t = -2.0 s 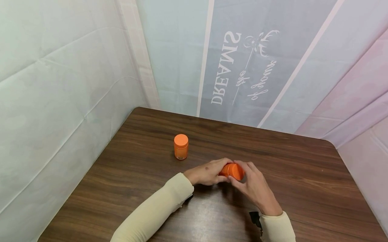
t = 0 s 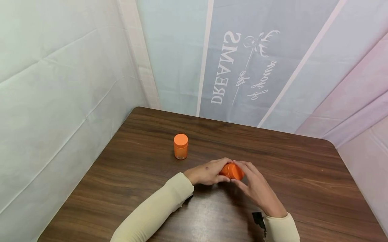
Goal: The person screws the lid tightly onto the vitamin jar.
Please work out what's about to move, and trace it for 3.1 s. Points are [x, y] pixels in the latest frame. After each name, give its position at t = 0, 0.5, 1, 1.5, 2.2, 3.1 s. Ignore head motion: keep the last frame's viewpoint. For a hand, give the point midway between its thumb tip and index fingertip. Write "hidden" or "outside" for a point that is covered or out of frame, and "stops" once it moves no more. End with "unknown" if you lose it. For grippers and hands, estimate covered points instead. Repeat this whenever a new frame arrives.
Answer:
orange vitamin jar: [225, 171] [225, 171] [225, 171] [225, 172] [224, 168] [235, 171]
orange jar lid: [236, 171] [236, 171] [236, 171] [236, 171] [233, 165] [239, 160]
left hand: [236, 174] [235, 174] [236, 174] [236, 175] [234, 170] [241, 165]
right hand: [237, 173] [237, 173] [236, 173] [237, 173] [239, 172] [246, 171]

